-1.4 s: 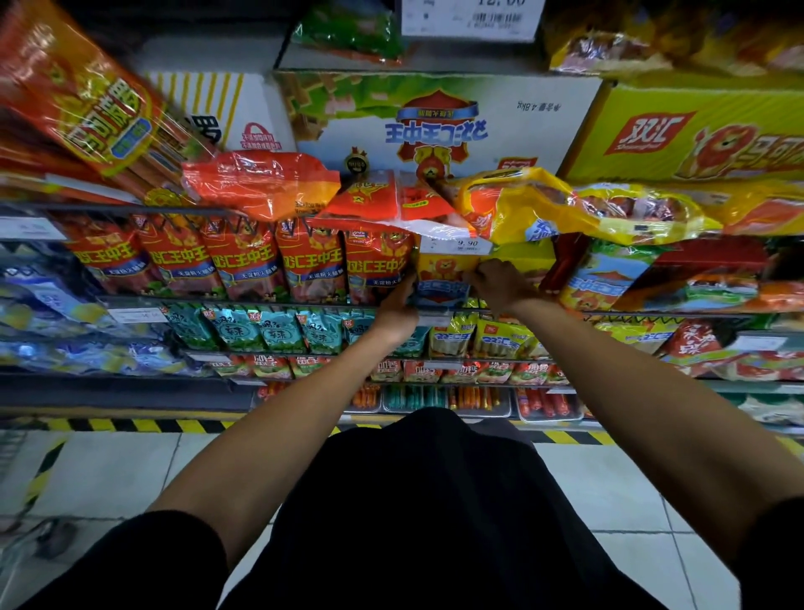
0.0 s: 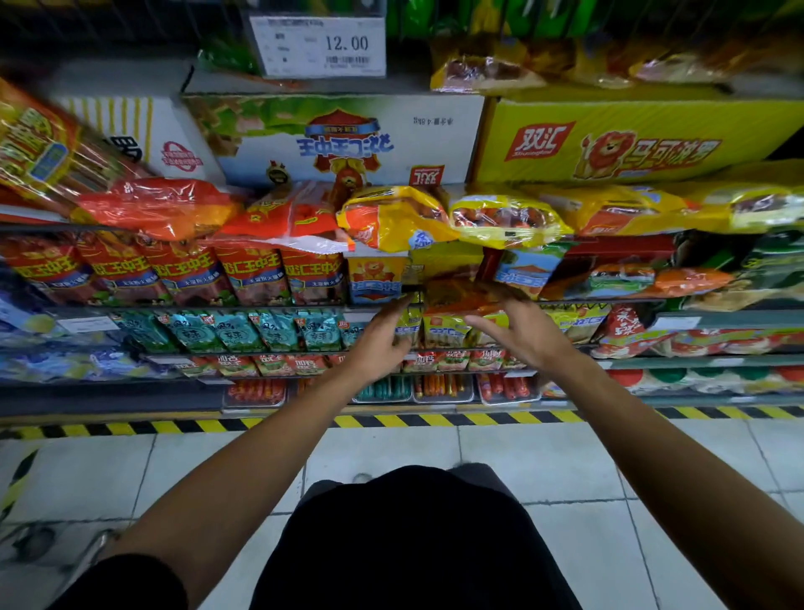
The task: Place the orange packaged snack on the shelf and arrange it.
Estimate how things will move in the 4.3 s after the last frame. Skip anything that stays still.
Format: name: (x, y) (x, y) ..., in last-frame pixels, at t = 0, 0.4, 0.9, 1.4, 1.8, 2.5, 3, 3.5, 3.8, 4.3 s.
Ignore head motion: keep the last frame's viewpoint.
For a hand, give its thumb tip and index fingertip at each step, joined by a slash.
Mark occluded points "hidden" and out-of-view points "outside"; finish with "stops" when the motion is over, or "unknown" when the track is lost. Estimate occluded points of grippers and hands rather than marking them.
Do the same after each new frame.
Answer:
orange and blue snack pack: (457, 298) (464, 295) (459, 296) (458, 316) (457, 324) (461, 276) (444, 274) stops
left hand: (410, 335)/(410, 292) (433, 335)/(432, 292) (432, 339)/(419, 305) (445, 346)/(432, 321) (446, 350)/(426, 323) (430, 309)/(424, 281) (439, 306)/(410, 274) (429, 311)/(414, 286) (433, 305)/(407, 276) (441, 322)/(408, 280)
right hand: (467, 314)/(479, 283) (477, 329)/(479, 281) (477, 309)/(472, 281) (473, 321)/(474, 330) (475, 332)/(471, 319) (476, 288)/(480, 276) (458, 276)/(468, 284) (457, 276)/(460, 283) (460, 281)/(455, 263) (447, 307)/(459, 270)

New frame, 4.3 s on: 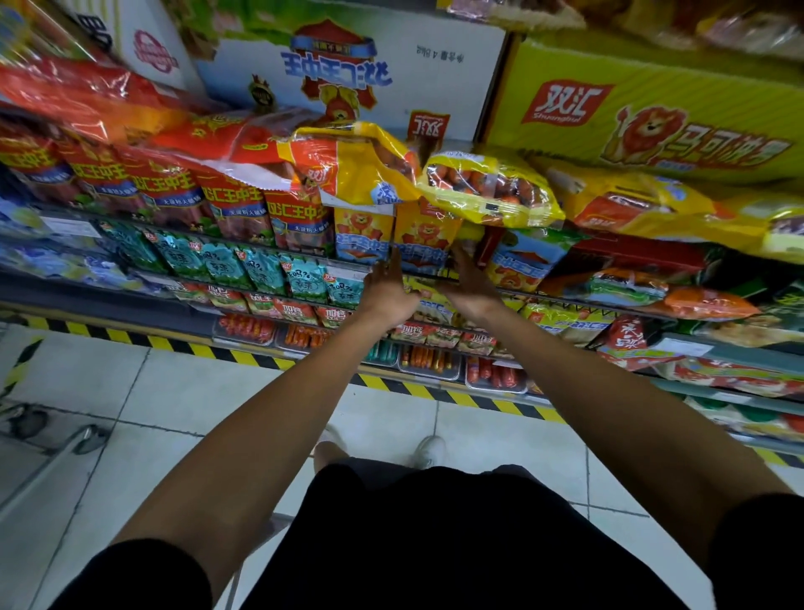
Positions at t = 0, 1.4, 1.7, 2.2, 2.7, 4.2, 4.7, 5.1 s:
orange and blue snack pack: (524, 259) (520, 269) (519, 286) (475, 312) (458, 307) (510, 254) (494, 253) (486, 255)
left hand: (420, 294)/(396, 243) (490, 302)/(471, 267) (463, 318)/(451, 283) (461, 343)/(437, 322) (445, 313)/(430, 300) (466, 292)/(464, 247) (469, 296)/(458, 255) (462, 297)/(458, 251)
right hand: (431, 281)/(454, 242) (516, 280)/(548, 260) (523, 313)/(541, 327) (501, 327)/(485, 313) (513, 330)/(510, 321) (510, 265)/(521, 245) (499, 262)/(520, 252) (504, 261)/(509, 264)

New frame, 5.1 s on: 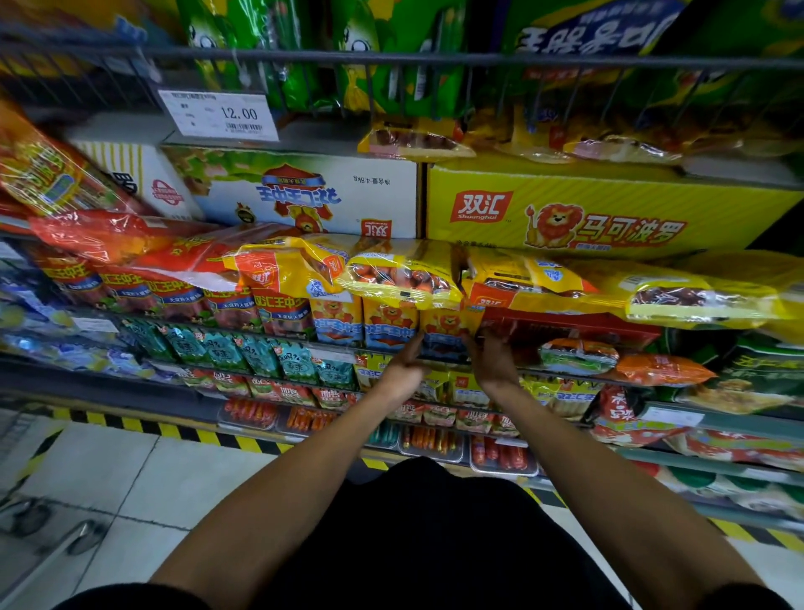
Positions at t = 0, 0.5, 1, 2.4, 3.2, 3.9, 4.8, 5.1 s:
orange and blue snack pack: (578, 356) (578, 356) (578, 356) (550, 356) (509, 375) (523, 380) (541, 368) (537, 338)
left hand: (428, 372)/(424, 330) (421, 382)/(431, 329) (430, 409)/(442, 355) (543, 376)/(514, 350) (472, 387)/(474, 377) (500, 399)/(484, 339) (521, 388)/(506, 358) (514, 350)/(499, 326)
right hand: (465, 336)/(474, 339) (456, 380)/(478, 329) (505, 408)/(524, 366) (564, 410)/(571, 369) (531, 415)/(539, 391) (534, 387)/(540, 352) (535, 389)/(563, 386) (535, 354)/(555, 361)

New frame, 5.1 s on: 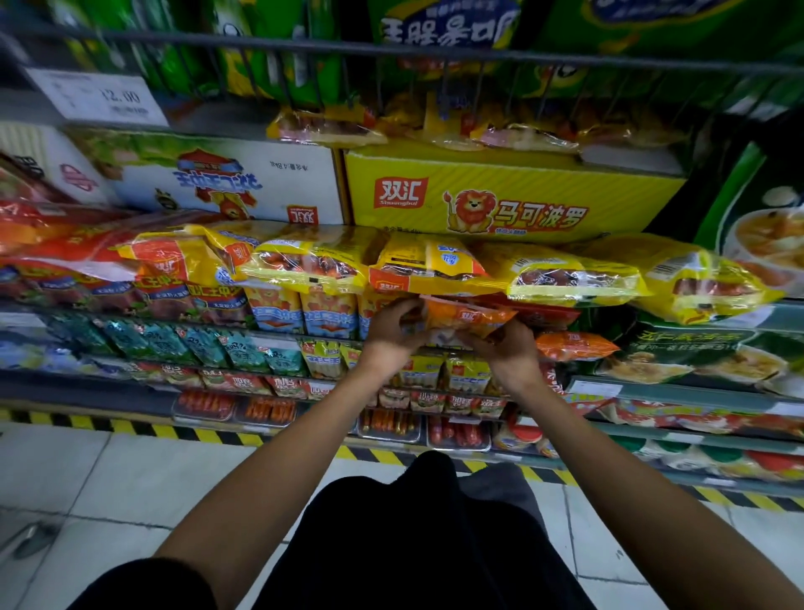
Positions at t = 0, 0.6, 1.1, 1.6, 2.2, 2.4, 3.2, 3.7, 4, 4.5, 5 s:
orange and blue snack pack: (575, 346) (575, 346) (575, 346) (575, 346) (575, 346) (575, 346) (569, 344) (568, 347) (580, 356) (514, 376) (497, 369)
left hand: (439, 332)/(428, 310) (420, 352)/(425, 324) (430, 345)/(421, 313) (424, 354)/(417, 321) (423, 367)/(413, 319) (434, 380)/(429, 336) (542, 369)/(523, 332) (548, 375)/(525, 344) (522, 385)/(512, 350) (483, 408)/(458, 376) (462, 383)/(449, 372)
right hand: (458, 335)/(479, 341) (455, 327)/(470, 314) (463, 326)/(468, 331) (465, 324)/(469, 325) (451, 358)/(479, 319) (488, 377)/(508, 340) (574, 364)/(576, 347) (578, 361)/(573, 344) (573, 371)/(573, 351) (531, 387)/(526, 378) (541, 392)/(533, 394)

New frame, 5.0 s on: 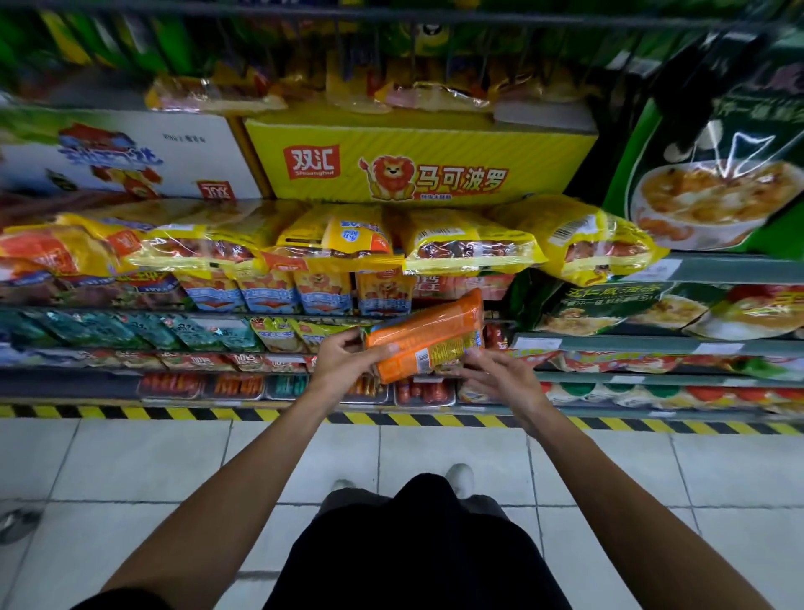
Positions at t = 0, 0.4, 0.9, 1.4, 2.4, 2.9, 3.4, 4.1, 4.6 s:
orange and blue snack pack: (426, 337) (439, 341) (435, 335) (440, 350) (440, 348) (455, 344) (475, 289) (465, 283) (458, 292)
left hand: (395, 352)/(382, 343) (410, 340)/(397, 333) (394, 311)/(409, 330) (433, 359)/(423, 326) (426, 368)/(426, 322) (436, 365)/(426, 345) (452, 309)/(440, 300) (442, 305)/(428, 281) (441, 339)/(428, 284)
right hand: (472, 355)/(468, 356) (457, 348)/(486, 294) (460, 358)/(455, 326) (448, 354)/(443, 333) (443, 359)/(443, 329) (457, 384)/(459, 346) (476, 308)/(485, 309) (474, 292)/(484, 312) (465, 326)/(486, 287)

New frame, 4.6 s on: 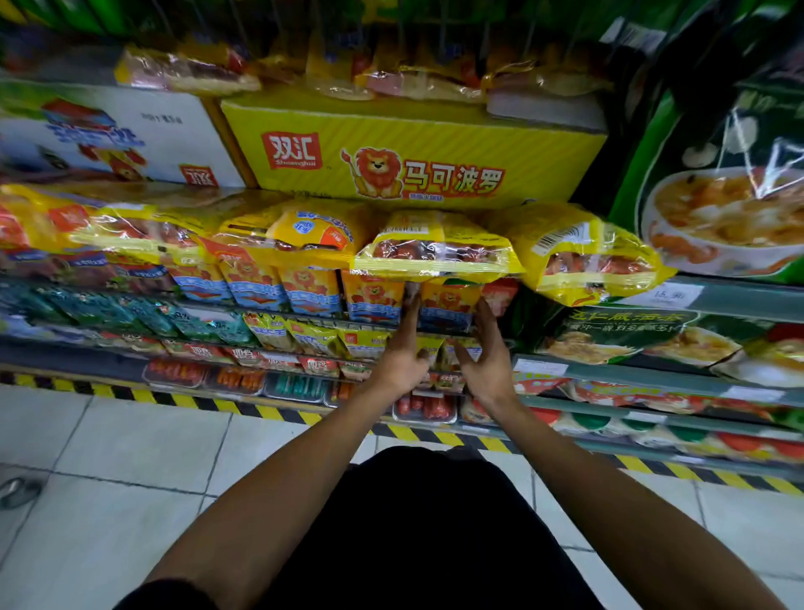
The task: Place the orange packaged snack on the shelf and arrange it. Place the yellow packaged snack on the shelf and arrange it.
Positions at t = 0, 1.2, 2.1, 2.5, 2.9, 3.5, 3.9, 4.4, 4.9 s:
yellow snack bag: (583, 254) (583, 254) (574, 248) (607, 229) (645, 189) (619, 178) (610, 158) (566, 179) (591, 137)
left hand: (427, 352)/(418, 292) (431, 361)/(445, 309) (538, 344)/(517, 279) (536, 329)/(501, 267) (603, 300)/(531, 196) (541, 281)/(585, 209) (582, 205)/(548, 9) (526, 214)/(545, 104) (582, 133)/(476, 142)
right hand: (454, 340)/(481, 300) (553, 373)/(605, 316) (578, 284)/(604, 212) (625, 281)/(665, 219) (633, 222)/(685, 186) (606, 212)/(651, 173) (607, 200)/(671, 117) (605, 235)/(720, 142) (689, 237)/(657, 224)

